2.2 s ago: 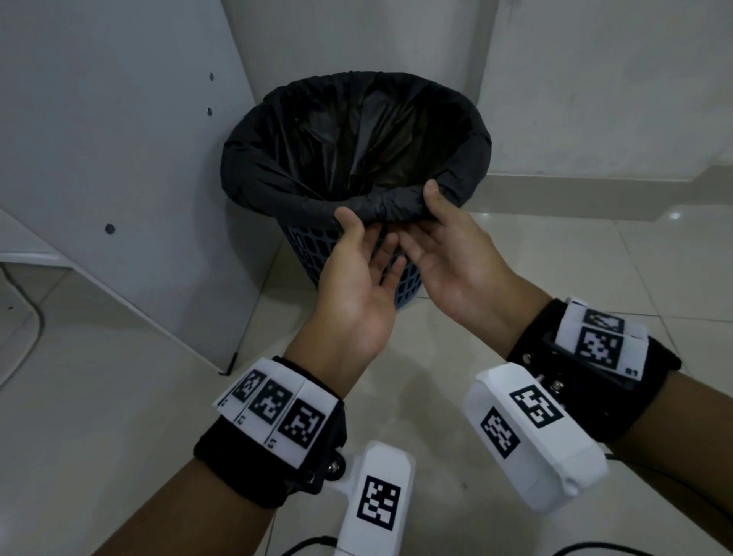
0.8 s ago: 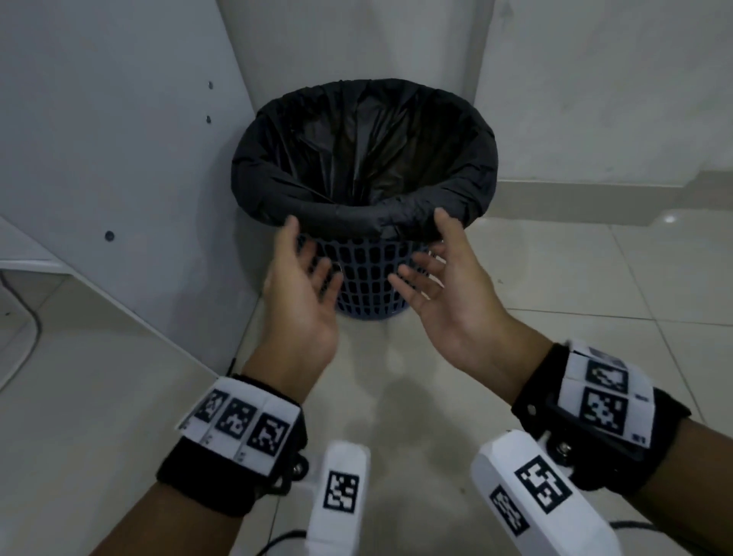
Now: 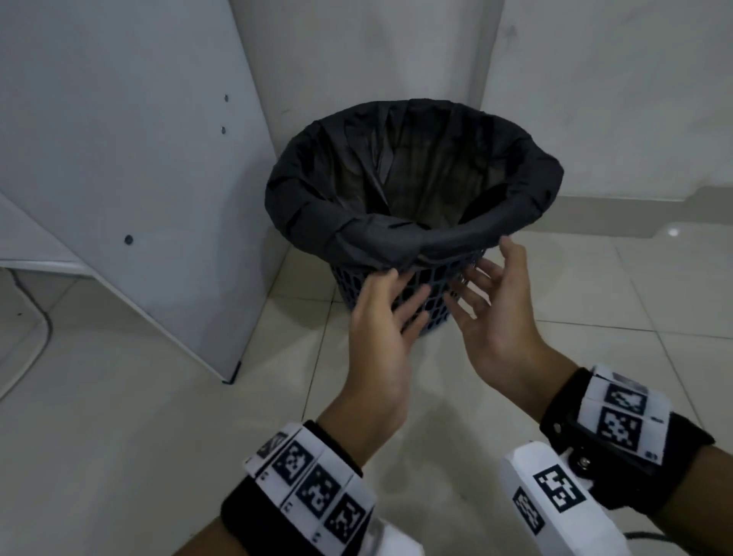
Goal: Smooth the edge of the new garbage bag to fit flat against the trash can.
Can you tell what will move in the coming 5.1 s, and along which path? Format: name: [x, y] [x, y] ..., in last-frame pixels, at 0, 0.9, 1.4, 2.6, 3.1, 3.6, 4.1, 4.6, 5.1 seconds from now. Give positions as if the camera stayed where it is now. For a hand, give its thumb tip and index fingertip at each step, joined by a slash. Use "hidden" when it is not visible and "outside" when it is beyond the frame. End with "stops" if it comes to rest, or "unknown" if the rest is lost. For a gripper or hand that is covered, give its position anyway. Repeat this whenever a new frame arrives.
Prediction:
blue mesh trash can: [426, 284] [436, 286] [412, 285] [343, 289] [359, 292] [353, 289] [353, 287] [354, 288] [409, 283]
black garbage bag: [412, 183] [429, 183] [434, 182] [386, 189] stops
left hand: [391, 274]/[404, 260] [423, 303]/[419, 270] [375, 287]/[354, 240] [406, 277]/[401, 268] [426, 263]/[422, 268] [411, 257]/[415, 249] [402, 262]/[424, 257] [413, 271]/[418, 254] [373, 270]/[373, 263]
right hand: [494, 237]/[461, 247] [559, 230]/[518, 222] [432, 313]/[439, 271] [441, 262]/[433, 258] [442, 262]/[430, 257] [442, 266]/[437, 254] [460, 257]/[447, 247] [480, 254]/[447, 263] [442, 246]/[426, 248]

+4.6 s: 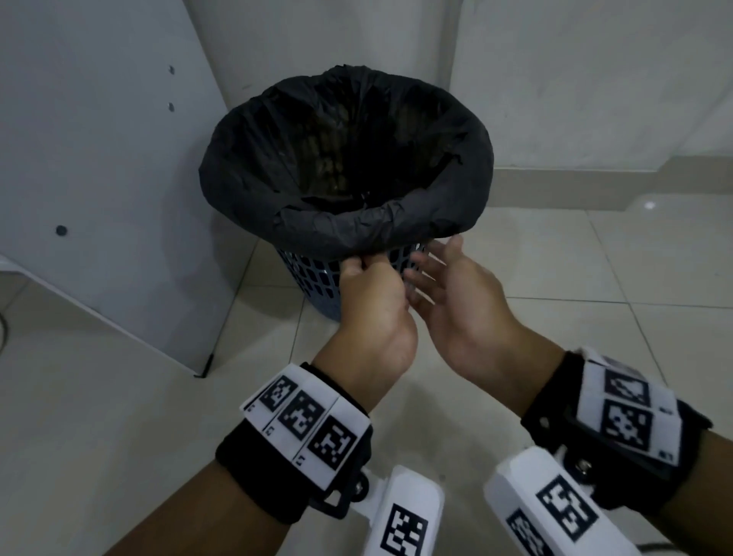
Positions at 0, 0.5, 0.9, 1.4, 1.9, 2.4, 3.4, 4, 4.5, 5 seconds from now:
blue mesh trash can: [318, 273] [375, 265] [377, 264] [376, 261] [363, 283] [354, 271] [358, 270] [357, 266] [359, 277] [362, 271]
black garbage bag: [347, 162] [345, 159] [345, 157] [347, 153] [333, 155] [328, 155] [325, 157] [323, 155] [314, 159] [313, 157]
left hand: [379, 252]/[385, 234] [334, 252]/[337, 245] [331, 241]/[345, 230] [341, 227]/[360, 232] [315, 208]/[317, 208] [301, 213]/[298, 204] [297, 212]/[294, 205] [293, 208]/[294, 203] [292, 225]/[307, 220] [295, 222]/[307, 220]
right hand: [448, 232]/[415, 243] [408, 225]/[392, 227] [413, 221]/[406, 218] [412, 222]/[410, 220] [382, 216]/[351, 230] [403, 230]/[389, 214] [417, 209]/[406, 196] [434, 175]/[405, 182] [423, 195]/[387, 196] [413, 211]/[399, 193]

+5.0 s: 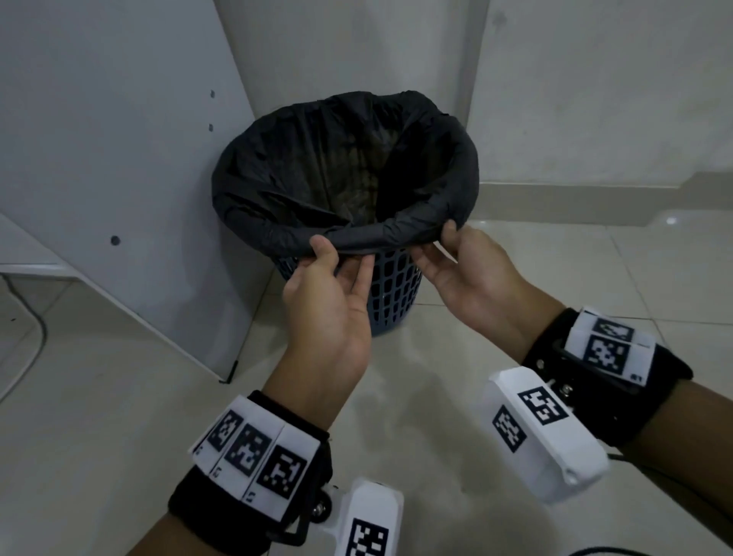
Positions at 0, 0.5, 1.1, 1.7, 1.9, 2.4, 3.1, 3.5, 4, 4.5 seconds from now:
blue mesh trash can: [389, 282] [388, 278] [385, 277] [383, 277] [379, 279] [381, 284] [373, 283] [386, 281] [378, 281] [352, 284]
left hand: [329, 235]/[340, 233] [322, 233]/[334, 230] [321, 232]/[332, 233] [319, 233]/[328, 228] [298, 228]/[308, 217] [291, 227]/[312, 224] [273, 234]/[296, 231] [325, 260]/[323, 239] [359, 279]/[333, 259] [356, 295]/[305, 275]
right hand: [438, 226]/[424, 208] [444, 229]/[436, 209] [449, 202]/[424, 212] [452, 179]/[429, 187] [439, 203]/[417, 204] [464, 200]/[433, 205] [451, 189]/[420, 201] [452, 189]/[421, 199] [445, 205]/[421, 221] [441, 231]/[386, 251]

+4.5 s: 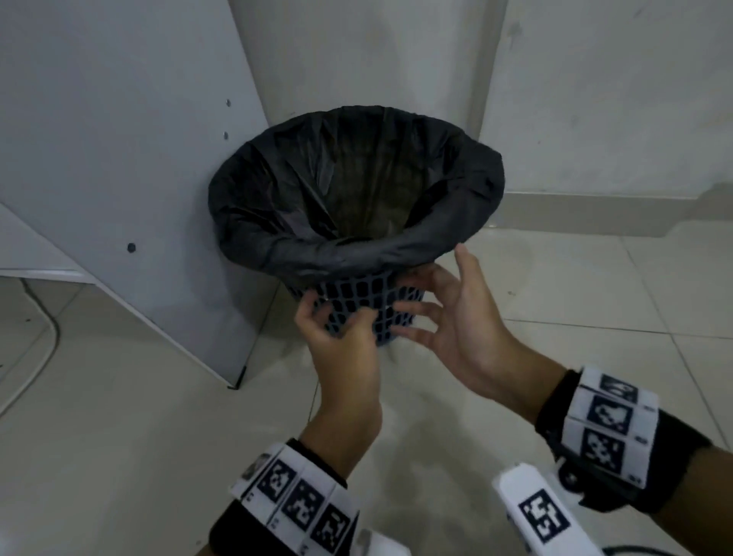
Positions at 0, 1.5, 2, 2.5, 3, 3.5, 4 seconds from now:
blue mesh trash can: [364, 293] [341, 295] [333, 295] [321, 287] [398, 302] [376, 296] [372, 294]
left hand: [368, 304]/[317, 283] [390, 284]/[391, 286] [401, 240]/[391, 251] [371, 254]/[388, 243] [336, 226]/[354, 237] [283, 235]/[318, 238] [296, 217]/[307, 222]
right hand: [456, 242]/[399, 261] [442, 254]/[449, 266] [436, 234]/[409, 262] [427, 232]/[400, 235] [411, 223]/[399, 227] stops

